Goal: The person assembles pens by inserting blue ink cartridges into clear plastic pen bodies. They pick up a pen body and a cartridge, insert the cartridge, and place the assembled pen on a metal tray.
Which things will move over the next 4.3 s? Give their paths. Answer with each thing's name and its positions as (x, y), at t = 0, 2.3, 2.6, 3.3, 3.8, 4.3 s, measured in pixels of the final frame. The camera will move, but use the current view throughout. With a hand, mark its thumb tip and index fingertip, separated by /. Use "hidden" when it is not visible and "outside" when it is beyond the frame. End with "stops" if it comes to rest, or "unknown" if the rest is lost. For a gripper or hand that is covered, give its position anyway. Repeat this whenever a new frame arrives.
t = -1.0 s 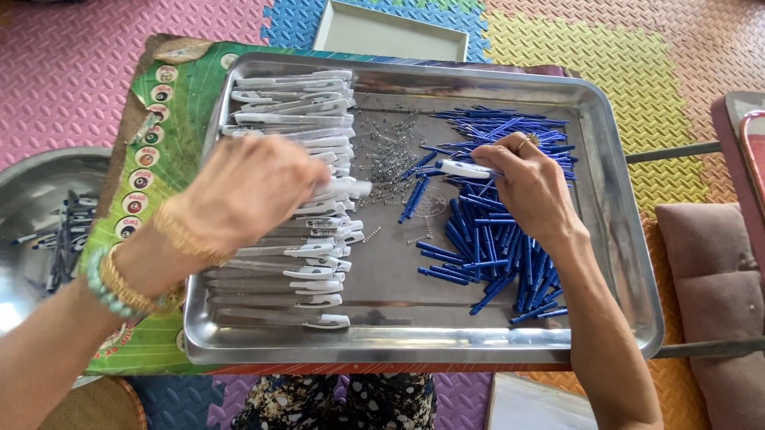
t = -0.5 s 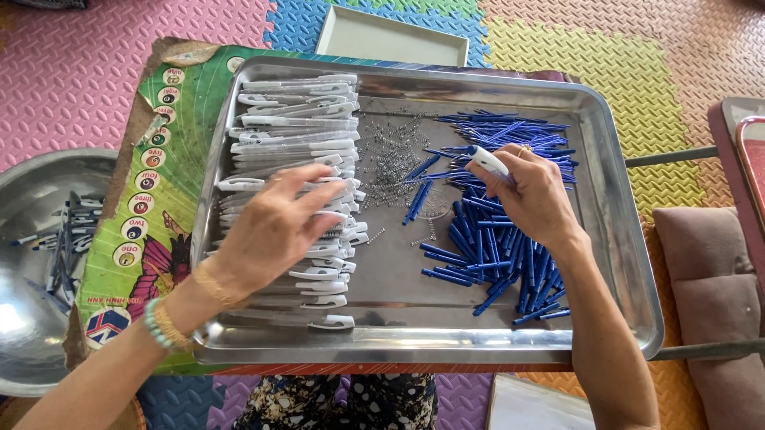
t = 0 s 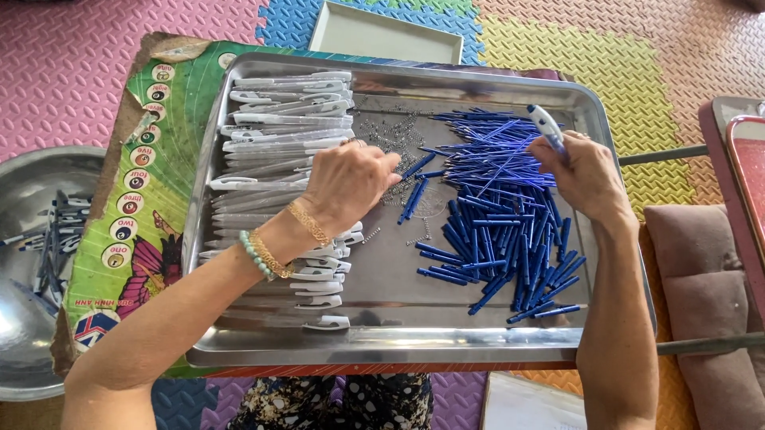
blue and white pen with printed clip: (551, 134) (596, 206) (558, 183) (581, 173) (575, 165) (556, 163)
bunch of blue and white pens: (54, 253) hidden outside outside (149, 261) (175, 243)
right hand: (532, 153)/(536, 155) (569, 182)/(549, 176) (530, 171)/(514, 165) (555, 160)/(536, 162) (549, 150)/(531, 155) (531, 150)/(518, 151)

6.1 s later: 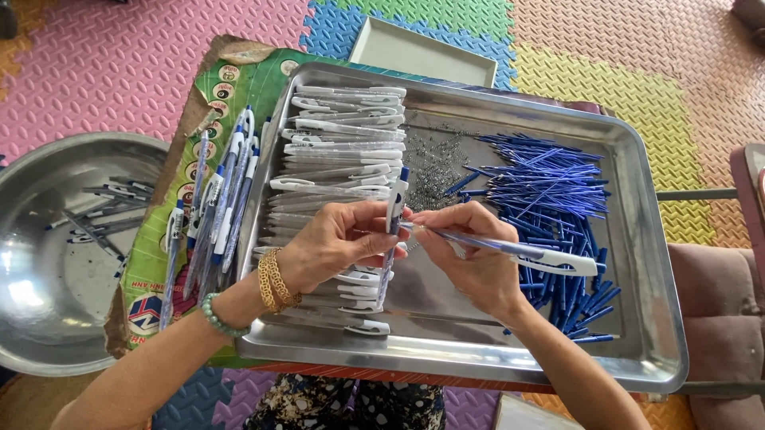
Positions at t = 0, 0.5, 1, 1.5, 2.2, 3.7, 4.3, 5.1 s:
blue and white pen with printed clip: (502, 247) (510, 244) (446, 299) (508, 184) (587, 215) (507, 185) (578, 165) (587, 165)
clear pen with white clip: (392, 236) (398, 237) (395, 242) (404, 263) (379, 245) hidden hidden hidden
clear pen with white clip: (171, 265) (171, 265) (171, 265) (171, 265) (171, 265) (171, 265) (171, 265) (148, 273)
thin blue ink cartridge: hidden hidden hidden hidden hidden (465, 197) (529, 190) hidden
left hand: (398, 239)/(410, 213) (407, 245)/(414, 216) (403, 240)/(403, 217) (412, 266)/(430, 238) (405, 246)/(423, 219) (338, 237)/(344, 215) (411, 198)/(395, 188) (194, 183)/(186, 180)
right hand: (415, 235)/(425, 222) (417, 234)/(429, 227) (410, 234)/(420, 236) (447, 199)/(434, 197) (557, 223)/(555, 221) (489, 191)/(488, 199) (557, 181)/(551, 174) (563, 176)/(557, 161)

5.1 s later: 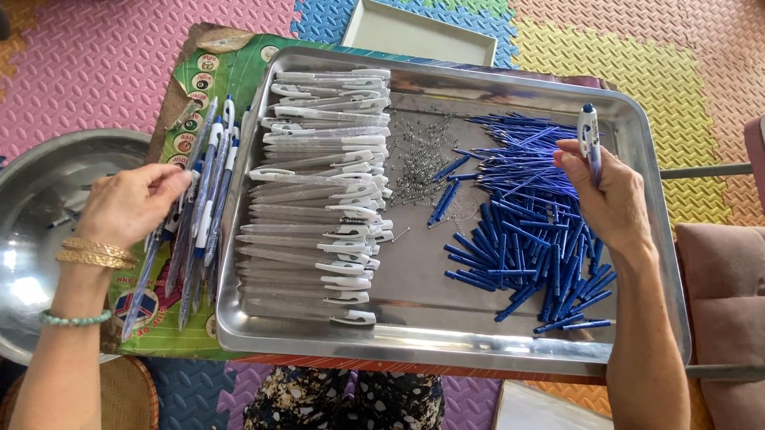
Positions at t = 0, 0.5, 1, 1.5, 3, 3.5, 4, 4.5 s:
blue and white pen with printed clip: (592, 147) (613, 149) (613, 175) (518, 191) (557, 216) (546, 218) (503, 275) (517, 160)
clear pen with white clip: (145, 271) (148, 269) (233, 205) (440, 245) (438, 238) (434, 237) (429, 232) (436, 280)
left hand: (187, 179)/(180, 176) (158, 250)/(140, 214) (215, 195)/(234, 151) (443, 230)/(453, 213) (446, 236)/(459, 210) (441, 237)/(450, 203) (437, 225)/(444, 200) (442, 288)/(467, 224)
right hand: (566, 159)/(559, 143) (581, 155)/(562, 150) (555, 159)/(529, 192) (461, 207)/(453, 194) (465, 213)/(475, 211) (456, 216)/(465, 214) (439, 238)/(449, 238) (493, 184)/(473, 204)

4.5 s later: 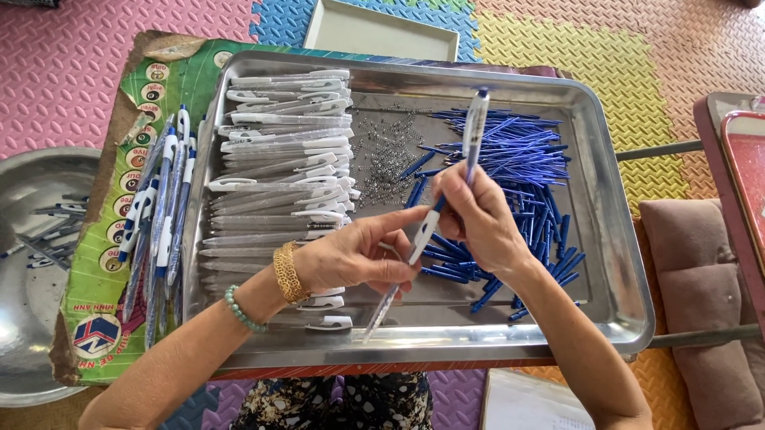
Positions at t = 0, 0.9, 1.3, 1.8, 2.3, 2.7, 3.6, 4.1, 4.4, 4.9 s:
blue and white pen with printed clip: (473, 149) (467, 162) (490, 152) (484, 148) (472, 158) (491, 153) (531, 117) (530, 118) (538, 118) (550, 111)
clear pen with white clip: (400, 272) (424, 192) (365, 152) (261, 237) hidden hidden hidden hidden hidden hidden
clear pen with white clip: hidden hidden hidden hidden hidden hidden hidden hidden (154, 260) (125, 270)
thin blue ink cartridge: hidden hidden (433, 175) (429, 174) (418, 191) (439, 190) hidden hidden hidden hidden
left hand: (412, 280)/(433, 215) (411, 190)/(417, 186) (333, 147)/(325, 146) (273, 245)/(278, 226) (319, 286)/(319, 243) (397, 208)/(396, 207) (155, 179)/(141, 167) (180, 243)/(150, 217) (162, 272)/(144, 246) (129, 285)/(110, 241)
right hand: (452, 174)/(436, 195) (447, 159)/(418, 167) (459, 178)/(444, 176) (457, 170)/(447, 170) (449, 180)/(439, 184) (474, 171)/(469, 171) (524, 134)/(524, 126) (517, 132)/(515, 126) (515, 129)/(508, 127) (520, 123)/(501, 138)

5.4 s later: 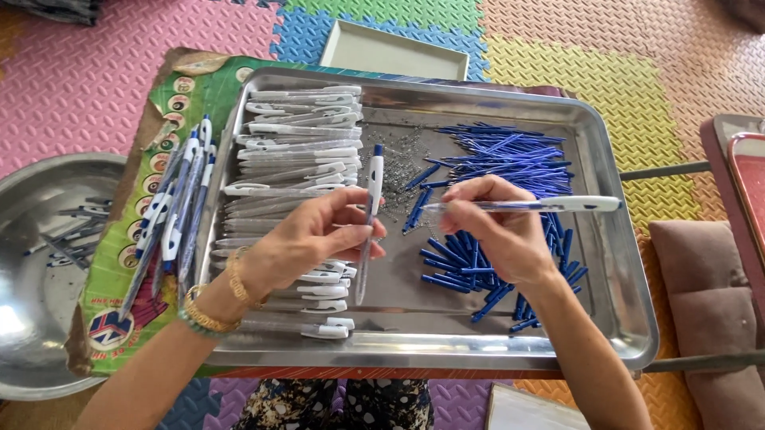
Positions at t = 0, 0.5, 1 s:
blue and white pen with printed clip: (522, 205) (509, 225) (516, 225)
clear pen with white clip: (369, 225) (404, 227) (408, 227)
left hand: (369, 232)/(383, 203) (410, 235)/(423, 200) (415, 239)/(422, 204)
right hand: (451, 204)/(449, 201) (429, 218)/(441, 209) (429, 218)/(439, 213)

